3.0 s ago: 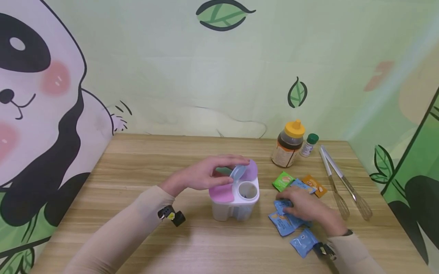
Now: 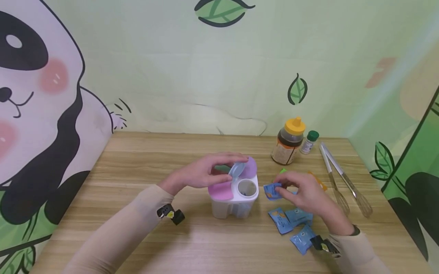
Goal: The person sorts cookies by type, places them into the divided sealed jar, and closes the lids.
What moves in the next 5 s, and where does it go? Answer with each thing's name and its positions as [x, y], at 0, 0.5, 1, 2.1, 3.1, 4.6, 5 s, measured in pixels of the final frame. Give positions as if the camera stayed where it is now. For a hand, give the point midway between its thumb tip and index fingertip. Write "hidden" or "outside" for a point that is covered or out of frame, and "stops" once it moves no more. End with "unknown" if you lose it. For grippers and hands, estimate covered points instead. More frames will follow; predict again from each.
blue cookie packet: [273, 191] [272, 188] [270, 186] [256, 184] [250, 187] [245, 190] hidden
right hand: [268, 184] [268, 182] [266, 180] [257, 179] [249, 182] [244, 188] [245, 186]

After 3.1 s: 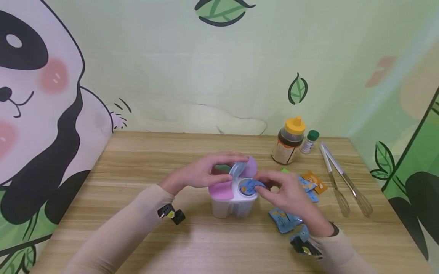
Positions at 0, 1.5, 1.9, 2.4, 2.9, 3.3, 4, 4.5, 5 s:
right hand: [249, 181] [244, 187] [245, 186] [252, 180] [257, 178] [259, 180] [264, 191] [266, 199] [267, 203]

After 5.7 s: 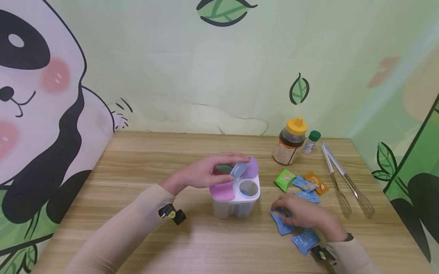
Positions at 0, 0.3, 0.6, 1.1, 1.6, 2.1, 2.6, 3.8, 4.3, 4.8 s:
blue cookie packet: [283, 222] [283, 222] [286, 226] [287, 227] [287, 226] [282, 218] [277, 208] [267, 196] [261, 189] [258, 184]
right hand: [269, 210] [269, 210] [269, 207] [270, 214] [271, 216] [268, 212] [269, 204] [265, 188] [262, 184] [260, 178]

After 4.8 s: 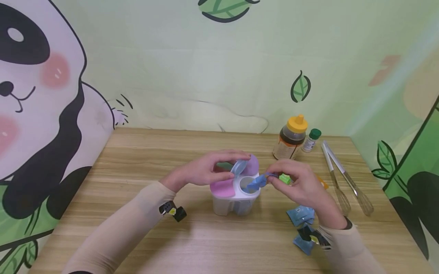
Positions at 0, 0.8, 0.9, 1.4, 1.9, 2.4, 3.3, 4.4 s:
blue cookie packet: [259, 182] [251, 181] [251, 181] [250, 183] [249, 183] [247, 184] [244, 184] hidden
right hand: [261, 176] [255, 172] [254, 172] [252, 172] [252, 174] [248, 178] [239, 184] [247, 187]

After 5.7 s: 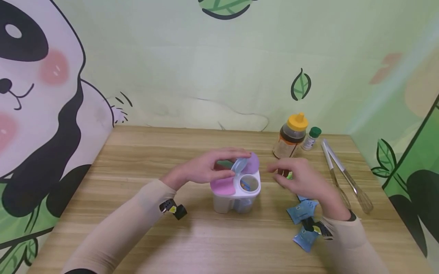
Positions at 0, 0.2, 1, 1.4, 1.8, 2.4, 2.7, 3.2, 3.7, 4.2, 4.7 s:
blue cookie packet: [303, 198] [303, 198] [303, 198] [303, 198] [303, 198] [302, 194] [303, 193] [303, 195] [304, 195] [302, 193] [297, 189]
right hand: [264, 171] [269, 172] [285, 178] [288, 180] [290, 183] [291, 186] [290, 188] [290, 190] [291, 190] [290, 188] [289, 182]

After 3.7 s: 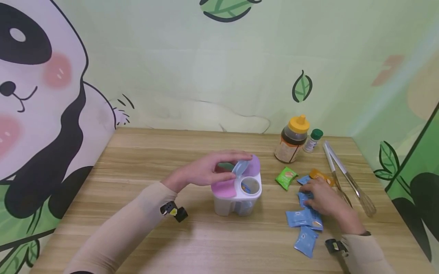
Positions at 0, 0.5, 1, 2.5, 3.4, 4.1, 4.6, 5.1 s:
blue cookie packet: [305, 198] [303, 195] [298, 191] [288, 183] [281, 179] [272, 176] [265, 176] [256, 179]
right hand: [293, 192] [292, 190] [291, 184] [282, 178] [280, 173] [271, 169] [264, 170] [256, 172]

